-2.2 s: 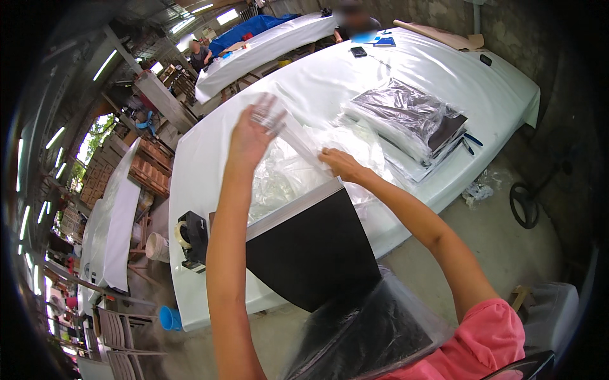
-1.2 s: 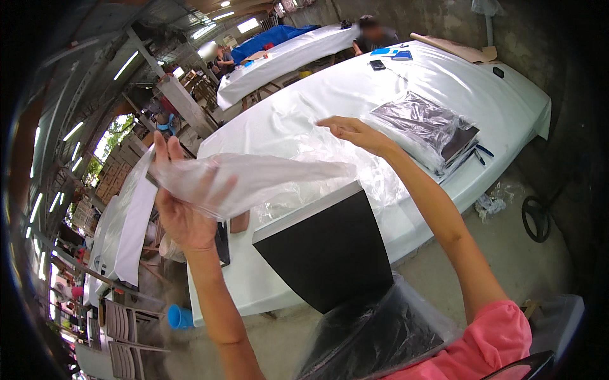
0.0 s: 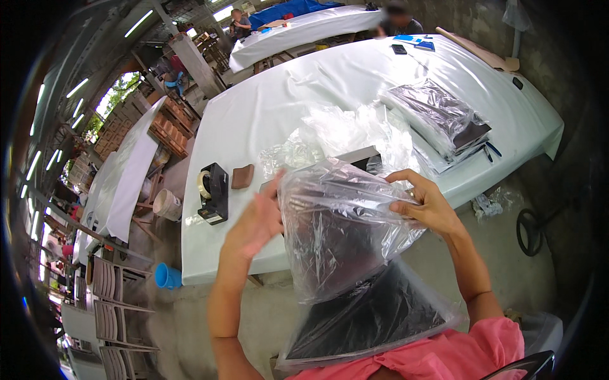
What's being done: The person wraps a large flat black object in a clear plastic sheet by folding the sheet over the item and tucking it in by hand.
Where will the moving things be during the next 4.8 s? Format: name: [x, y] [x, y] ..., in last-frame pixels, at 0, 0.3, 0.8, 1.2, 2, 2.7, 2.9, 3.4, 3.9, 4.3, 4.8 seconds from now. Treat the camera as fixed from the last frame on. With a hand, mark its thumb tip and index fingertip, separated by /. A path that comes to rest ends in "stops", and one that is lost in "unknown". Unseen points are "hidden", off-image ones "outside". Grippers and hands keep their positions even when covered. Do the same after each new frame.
clear plastic bag: [338, 223] [343, 226] [353, 238] [368, 255] [297, 274] [315, 275] [314, 258] [338, 221] [335, 227] [332, 238] [338, 238]
black and white flat board: [333, 223] [333, 223] [333, 223] [333, 223] [333, 223] [333, 223] [333, 223] [333, 223] [333, 223] [337, 242] [339, 248]
left hand: [268, 189]/[288, 172] [313, 214]/[317, 189] [344, 221]/[360, 221] [338, 233]/[323, 198] [291, 288]/[306, 280] [279, 283]/[290, 273] [262, 273]/[272, 262] [277, 239]/[273, 210] [268, 233]/[254, 209] [254, 227]/[253, 202] [286, 262]/[291, 251]
right hand: [392, 208]/[389, 184] [398, 215]/[402, 187] [358, 242]/[350, 237] [360, 226]/[369, 214] [366, 209]/[348, 230] [388, 199]/[369, 215] [390, 193]/[367, 210] [393, 183]/[380, 150] [398, 195]/[381, 155] [395, 209]/[401, 207] [386, 216]/[380, 214]

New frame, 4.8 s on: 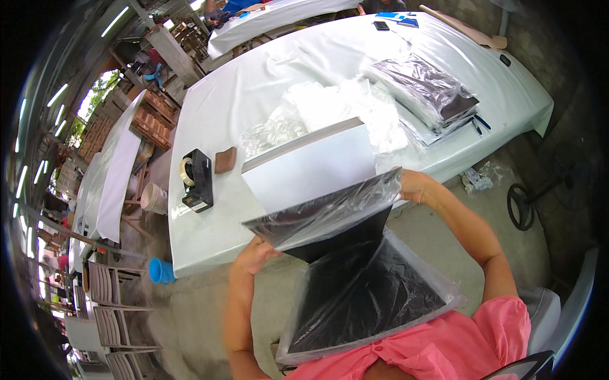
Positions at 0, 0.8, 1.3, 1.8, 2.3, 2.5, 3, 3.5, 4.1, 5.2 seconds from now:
clear plastic bag: [325, 214] [352, 255] [333, 256] [339, 240] [352, 276] [351, 276] [369, 293] stops
black and white flat board: [328, 225] [346, 254] [332, 252] [336, 244] [350, 272] [349, 272] [362, 289] stops
clear plastic bag: hidden hidden hidden hidden hidden hidden [375, 137] [340, 95] [331, 94] [269, 41]
left hand: [275, 245]/[279, 233] [283, 264]/[289, 250] [295, 271]/[291, 248] [299, 269]/[287, 240] [300, 264]/[293, 245] [297, 265]/[291, 249] [262, 279]/[254, 260] [293, 102]/[267, 64] [311, 59]/[319, 72] [154, 33]/outside
right hand: [375, 190]/[369, 188] [395, 195]/[383, 182] [389, 228]/[383, 218] [384, 224]/[382, 216] [382, 235]/[383, 231] [381, 234]/[382, 229] [385, 142]/[390, 143] [319, 69]/[327, 62] [327, 73]/[331, 56] [366, 117]/[356, 108]

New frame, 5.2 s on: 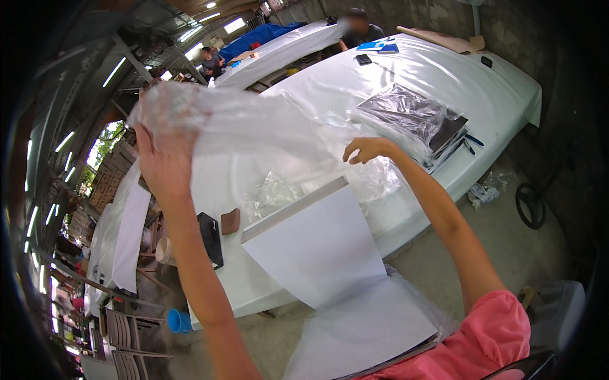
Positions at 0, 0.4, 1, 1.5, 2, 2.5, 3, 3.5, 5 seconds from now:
black and white flat board: [322, 247] [322, 247] [322, 247] [322, 247] [322, 247] [322, 247] [322, 247] [322, 247] [312, 257]
clear plastic bag: [238, 123] [148, 269] [301, 259] [334, 234] [312, 288] [336, 298] [338, 295] [292, 321] [300, 267]
left hand: [134, 130]/[150, 94] [154, 154]/[181, 109] [296, 246]/[279, 196] [303, 256]/[307, 235] [306, 250]/[313, 225] [349, 281]/[352, 262] [351, 284]/[343, 268] [247, 310]/[263, 300] [257, 285]/[248, 265]
right hand: [353, 167]/[344, 158] [300, 196]/[271, 175] [305, 207]/[305, 196] [371, 168]/[372, 178] [338, 264]/[325, 264] [312, 276]/[315, 268] [304, 252]/[314, 237] [339, 239]/[335, 254] [374, 217]/[347, 188]

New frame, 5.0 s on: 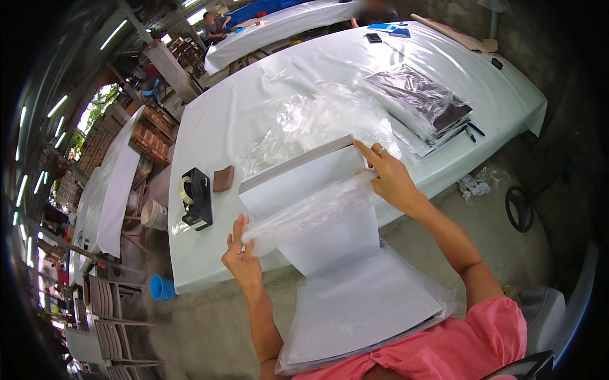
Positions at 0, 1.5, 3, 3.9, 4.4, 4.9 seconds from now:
black and white flat board: [319, 209] [352, 283] [356, 300] stops
clear plastic bag: [309, 214] [352, 285] [360, 303] stops
clear plastic bag: hidden hidden [334, 106] [240, 110] [302, 190] [321, 179]
left hand: [252, 241]/[245, 218] [289, 282]/[303, 274] [303, 111]/[274, 92] [179, 123]/[194, 92] [279, 134]/[258, 103] [317, 184]/[314, 173]
right hand: [379, 180]/[356, 147] [384, 249]/[381, 243] [310, 82]/[314, 63] [324, 110]/[316, 85] [294, 182]/[278, 156] [327, 189]/[328, 179]

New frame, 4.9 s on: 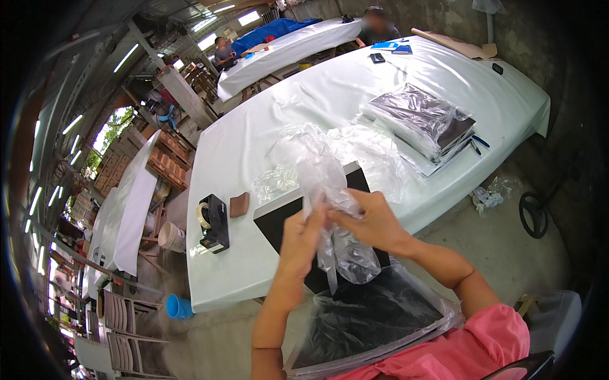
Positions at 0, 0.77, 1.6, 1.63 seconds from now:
clear plastic bag: [328, 204] [346, 250] [339, 266] [353, 262]
left hand: [324, 210]/[323, 199] [310, 235]/[321, 220] [349, 266]/[355, 263] [353, 267]/[358, 264]
right hand: [333, 214]/[335, 204] [347, 214]/[350, 209] [335, 267]/[334, 251] [339, 257]/[340, 242]

